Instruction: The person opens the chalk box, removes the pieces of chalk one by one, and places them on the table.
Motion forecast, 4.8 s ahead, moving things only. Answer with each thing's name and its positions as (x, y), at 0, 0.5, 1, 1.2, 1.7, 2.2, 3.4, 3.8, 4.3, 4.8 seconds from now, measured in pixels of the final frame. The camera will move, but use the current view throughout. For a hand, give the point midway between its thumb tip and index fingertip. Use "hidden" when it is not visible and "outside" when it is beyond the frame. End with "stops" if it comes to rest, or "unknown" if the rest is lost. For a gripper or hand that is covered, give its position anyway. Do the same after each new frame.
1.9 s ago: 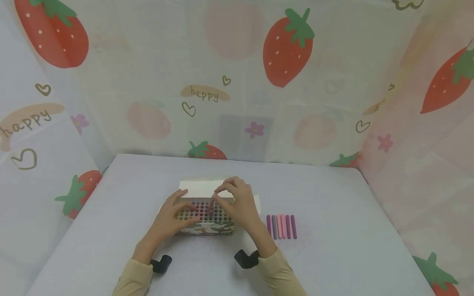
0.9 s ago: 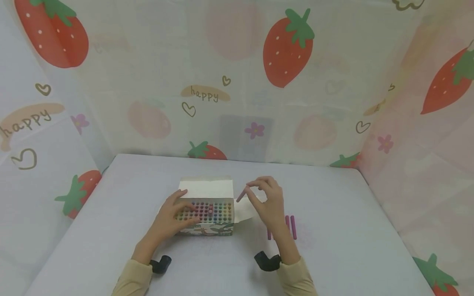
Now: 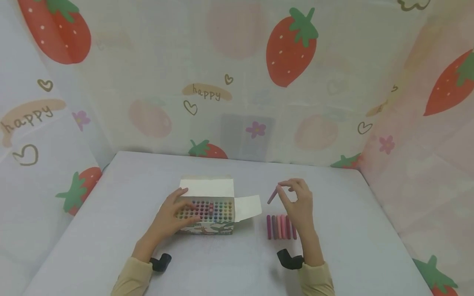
mauve chalk stick: (273, 196) (286, 203) (294, 213) (296, 218) (302, 226) (299, 228) stops
right hand: (273, 184) (284, 190) (290, 199) (291, 203) (296, 208) (292, 210) (291, 205) (287, 199) (274, 193) (260, 189)

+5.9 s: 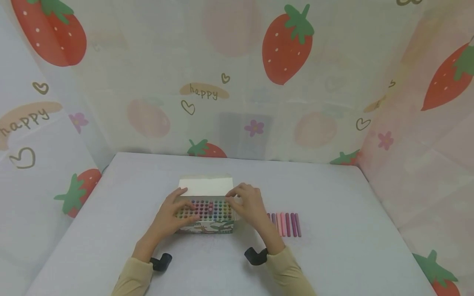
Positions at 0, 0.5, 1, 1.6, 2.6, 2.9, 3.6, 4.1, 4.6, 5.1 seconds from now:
grayish purple chalk stick: hidden hidden (212, 201) (212, 201) (213, 199) (216, 197) (234, 191) (252, 188) (267, 190) (281, 194)
right hand: (225, 194) (214, 199) (210, 198) (210, 198) (213, 192) (218, 189) (237, 183) (253, 180) (267, 181) (280, 184)

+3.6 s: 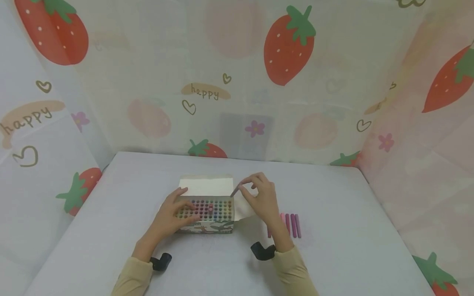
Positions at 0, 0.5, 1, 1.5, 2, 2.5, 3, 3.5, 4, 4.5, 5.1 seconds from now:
grayish purple chalk stick: (235, 191) (252, 188) (267, 191) (281, 194) (293, 203) (302, 216) (304, 224) stops
right hand: (238, 183) (253, 180) (268, 181) (280, 185) (291, 191) (298, 201) (299, 208) (296, 209) (293, 210) (293, 209) (297, 200)

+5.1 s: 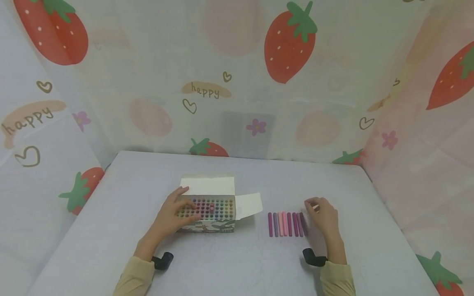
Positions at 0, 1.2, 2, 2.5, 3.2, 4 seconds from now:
right hand: (299, 199) (268, 187) (232, 193) (217, 198) (211, 200) (211, 200)

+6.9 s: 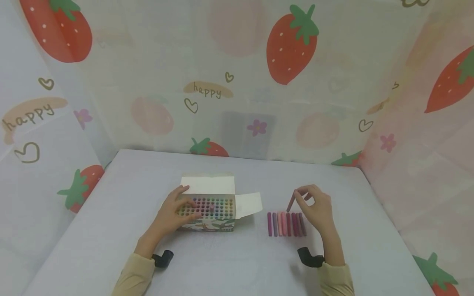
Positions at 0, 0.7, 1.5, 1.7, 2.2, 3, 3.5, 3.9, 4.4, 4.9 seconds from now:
reddish brown chalk stick: (291, 202) (308, 217) (310, 222) stops
right hand: (289, 190) (303, 202) (303, 206) (301, 208) (298, 211) (299, 209) (294, 199) (277, 194) (259, 188) (242, 188)

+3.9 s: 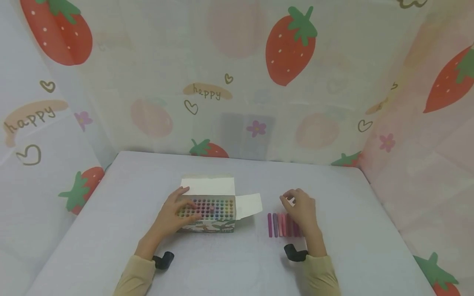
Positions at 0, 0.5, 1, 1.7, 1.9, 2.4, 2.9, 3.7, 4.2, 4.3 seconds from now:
dusty pink chalk stick: hidden hidden hidden hidden (212, 210) (212, 209) (212, 205) (225, 197) (242, 195) (246, 194)
right hand: (277, 194) (259, 189) (242, 189) (217, 204) (213, 206) (212, 205) (212, 199) (226, 188) (244, 185) (248, 184)

